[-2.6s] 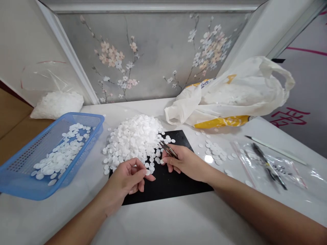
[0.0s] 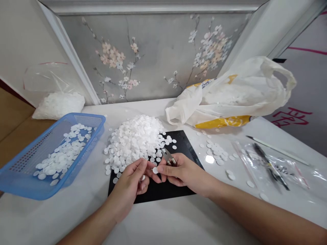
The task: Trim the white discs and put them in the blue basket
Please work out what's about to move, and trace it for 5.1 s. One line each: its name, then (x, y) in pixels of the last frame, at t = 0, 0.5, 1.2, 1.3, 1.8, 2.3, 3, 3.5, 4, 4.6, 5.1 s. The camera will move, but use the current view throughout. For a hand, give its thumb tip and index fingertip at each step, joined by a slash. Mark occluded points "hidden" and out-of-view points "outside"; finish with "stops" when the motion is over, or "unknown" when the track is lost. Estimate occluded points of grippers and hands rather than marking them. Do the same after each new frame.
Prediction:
metal thread snips: (170, 159) (172, 150) (171, 163) (167, 167) (159, 178) (160, 176) (158, 177) (158, 177) (158, 177) (159, 178) (158, 180)
small white disc: (155, 170) (147, 167) (149, 175) (150, 176) (151, 178) (150, 174) (153, 179) (153, 179) (153, 178) (152, 180) (153, 183)
left hand: (149, 158)/(154, 168) (152, 166)/(146, 171) (152, 174)/(149, 179) (153, 174)/(151, 178) (155, 175)/(154, 177) (153, 174)/(153, 177) (155, 177)/(157, 180) (155, 177)/(157, 179) (155, 176)/(156, 181) stops
right hand: (158, 169)/(164, 176) (161, 153)/(162, 167) (162, 170)/(158, 165) (163, 171)/(156, 161) (165, 178)/(151, 167) (165, 176)/(153, 164) (164, 178)/(151, 168) (164, 180)/(151, 169) (164, 179)/(152, 170) (164, 178)/(152, 169) (164, 180)/(152, 172)

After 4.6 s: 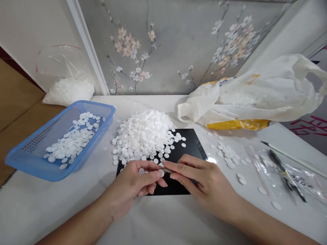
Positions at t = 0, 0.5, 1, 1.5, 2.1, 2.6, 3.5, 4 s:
metal thread snips: (170, 171) (168, 173) (169, 173) (168, 174) (177, 162) (173, 163) (169, 164) (167, 164)
left hand: (165, 171)/(164, 175) (166, 172)/(165, 176) (165, 172)/(164, 177) (165, 171)/(165, 177) (165, 170)/(165, 173) (126, 145)/(127, 153) (155, 162)/(153, 169) (157, 160)/(149, 171)
right hand: (175, 172)/(163, 162) (175, 174)/(162, 165) (175, 175)/(162, 165) (175, 175)/(162, 165) (180, 161)/(167, 151) (167, 163)/(166, 167) (163, 169)/(160, 166) (161, 169)/(159, 166)

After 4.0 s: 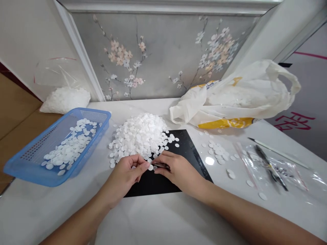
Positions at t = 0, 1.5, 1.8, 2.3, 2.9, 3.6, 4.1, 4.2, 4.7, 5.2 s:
metal thread snips: (161, 165) (176, 158) (174, 161) (177, 152) (161, 163) (160, 166) (159, 168) (159, 169) (159, 171) (160, 173)
small white disc: (151, 167) (158, 168) (158, 173) (154, 168) (152, 165) (152, 166) (152, 168) (152, 168) (152, 171) (153, 174)
left hand: (151, 161)/(144, 172) (149, 156)/(155, 164) (156, 162)/(157, 167) (155, 164)/(155, 166) (153, 162)/(154, 163) (154, 164)/(154, 165) (156, 167)/(157, 170) (156, 167)/(157, 171) (154, 170)/(156, 175) (154, 171)/(155, 178)
right hand: (157, 170)/(154, 167) (159, 168)/(165, 173) (158, 171)/(164, 175) (168, 152)/(167, 167) (166, 165)/(155, 152) (165, 168)/(153, 157) (166, 171)/(154, 160) (166, 171)/(153, 161) (166, 172)/(153, 163) (165, 173)/(151, 165)

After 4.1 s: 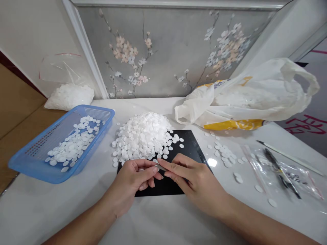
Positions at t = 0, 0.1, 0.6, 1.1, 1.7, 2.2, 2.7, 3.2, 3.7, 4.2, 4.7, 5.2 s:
metal thread snips: (164, 169) (164, 169) (163, 171) (164, 173) (175, 182) (182, 158) (164, 162) (172, 159) (161, 157) (169, 150) (166, 154) (172, 152)
small white disc: (157, 168) (157, 168) (157, 171) (157, 174) (155, 172) (152, 164) hidden hidden hidden hidden hidden hidden
left hand: (161, 167)/(162, 170) (161, 167)/(162, 172) (159, 170)/(160, 175) (159, 171)/(159, 178) (159, 169)/(158, 173) (154, 159)/(151, 168) (148, 154)/(151, 155) (160, 164)/(161, 163) (144, 153)/(141, 163) (158, 162)/(155, 164) (149, 155)/(146, 154) (147, 160)/(146, 165)
right hand: (171, 172)/(158, 160) (171, 172)/(158, 161) (171, 173)/(157, 163) (170, 174)/(156, 165) (173, 173)/(155, 164) (173, 155)/(173, 163) (166, 161)/(164, 163) (163, 162)/(164, 170) (156, 161)/(157, 162) (158, 159)/(164, 159) (160, 154)/(159, 153) (163, 155)/(164, 157)

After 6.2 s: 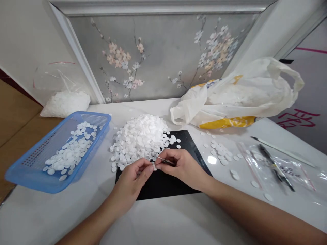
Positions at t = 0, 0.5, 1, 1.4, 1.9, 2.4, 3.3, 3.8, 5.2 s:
metal thread snips: (167, 160) (163, 157) (165, 152) (164, 155) (158, 162) (159, 157) (161, 151) (167, 145) (162, 159)
small white disc: (154, 167) (153, 168) (150, 166) (143, 166) hidden hidden hidden hidden hidden
left hand: (154, 165)/(152, 174) (153, 163)/(150, 174) (151, 162)/(147, 173) (145, 164)/(140, 171) (144, 163)/(142, 166) (147, 165)/(146, 172) (148, 162)/(147, 166) (140, 156)/(140, 155) (149, 166)/(145, 171)
right hand: (157, 166)/(157, 166) (155, 165)/(159, 168) (158, 161)/(162, 166) (159, 159)/(158, 158) (156, 165)/(159, 164) (156, 159)/(155, 159) (153, 157)/(155, 162) (161, 150)/(161, 152) (157, 163)/(158, 166)

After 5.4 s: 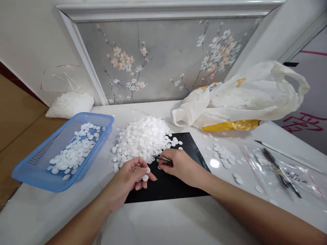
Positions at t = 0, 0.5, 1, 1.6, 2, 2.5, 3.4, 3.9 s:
metal thread snips: (163, 159) (164, 153) (161, 157) (165, 157) (170, 153) (169, 144) (178, 149) (168, 161)
left hand: (150, 167)/(147, 170) (152, 164)/(149, 170) (154, 165)/(151, 170) (136, 149)/(129, 164) (142, 165)/(142, 166) (153, 167)/(149, 173) (156, 170)/(160, 170) (160, 171)/(157, 173)
right hand: (162, 165)/(163, 166) (156, 164)/(157, 161) (154, 165)/(160, 165) (161, 160)/(158, 159) (160, 156)/(162, 160) (162, 150)/(165, 153) (168, 153)/(174, 159) (170, 164)/(160, 151)

